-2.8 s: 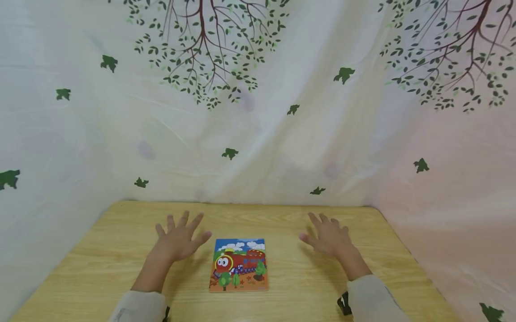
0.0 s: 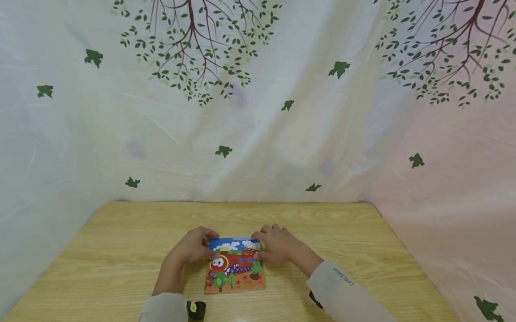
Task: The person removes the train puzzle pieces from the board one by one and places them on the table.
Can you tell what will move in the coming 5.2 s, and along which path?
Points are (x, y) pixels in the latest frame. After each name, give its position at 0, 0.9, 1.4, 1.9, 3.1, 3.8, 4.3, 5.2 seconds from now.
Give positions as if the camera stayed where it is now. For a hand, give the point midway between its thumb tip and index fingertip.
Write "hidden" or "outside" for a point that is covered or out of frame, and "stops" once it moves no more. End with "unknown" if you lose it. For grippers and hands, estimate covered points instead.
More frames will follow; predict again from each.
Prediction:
puzzle piece with white cloud and red train rear: (252, 247) (252, 247) (252, 247) (252, 247) (250, 246) (249, 246) (250, 244) (276, 229)
right hand: (253, 247) (253, 250) (253, 250) (253, 249) (253, 248) (251, 245) (254, 240) (279, 223)

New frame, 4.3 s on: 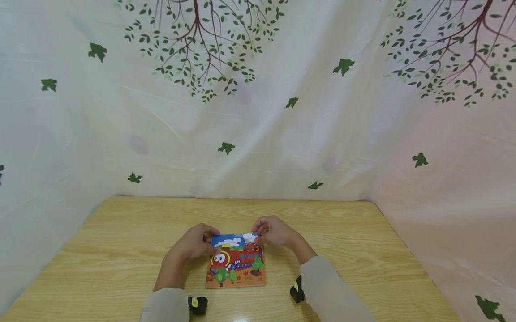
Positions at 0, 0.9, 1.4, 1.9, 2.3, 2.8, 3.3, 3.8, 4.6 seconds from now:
puzzle piece with white cloud and red train rear: (252, 241) (278, 226) (300, 221) (312, 222) (319, 223) (326, 223) stops
right hand: (256, 237) (281, 221) (303, 217) (316, 217) (324, 220) (330, 220) (330, 221) (329, 221) (306, 208)

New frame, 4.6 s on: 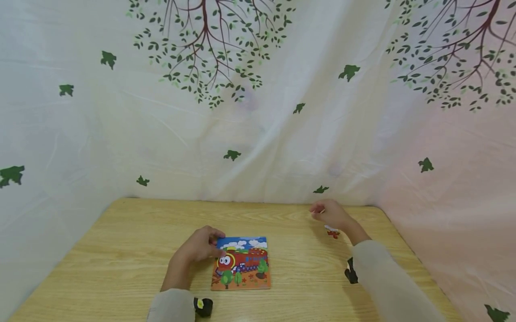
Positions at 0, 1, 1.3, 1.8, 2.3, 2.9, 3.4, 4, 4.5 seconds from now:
right hand: (312, 213) (267, 234) (257, 245) (253, 248) stops

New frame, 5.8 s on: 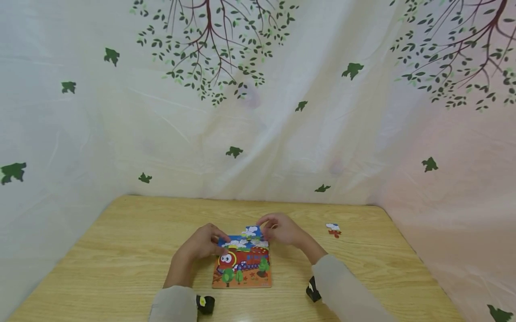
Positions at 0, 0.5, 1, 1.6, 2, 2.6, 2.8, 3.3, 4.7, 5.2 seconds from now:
puzzle piece with blue sky, cloud and green strip: (252, 232) (275, 226) (298, 224) (316, 226) stops
right hand: (261, 229) (283, 223) (306, 221) (323, 223) (325, 224) (325, 224) (326, 224) (325, 222) (263, 228) (248, 236)

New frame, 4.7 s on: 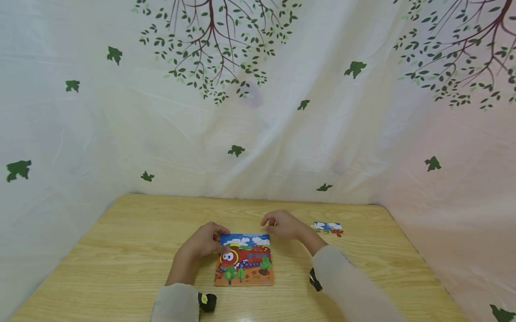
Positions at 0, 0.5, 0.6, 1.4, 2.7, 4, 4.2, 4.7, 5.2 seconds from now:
right hand: (264, 227) (249, 234) (246, 235) (235, 243) (235, 243) (235, 241) (234, 240) (236, 239) (241, 232)

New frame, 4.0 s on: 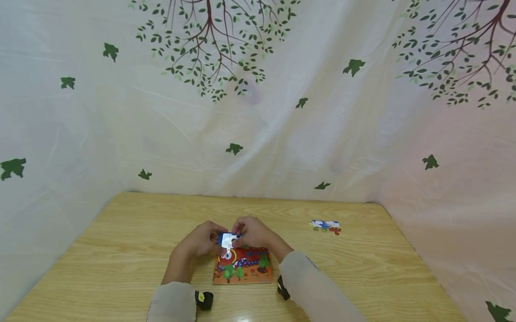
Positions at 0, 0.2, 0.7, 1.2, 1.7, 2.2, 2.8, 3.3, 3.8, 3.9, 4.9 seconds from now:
puzzle piece with blue sky corner and yellow-red train top: (228, 241) (229, 240) (229, 238) (234, 235) (246, 229) (270, 226) (291, 222) (301, 221) (305, 223) stops
right hand: (233, 239) (232, 239) (234, 238) (239, 231) (251, 223) (273, 221) (295, 217) (305, 215) (309, 217) stops

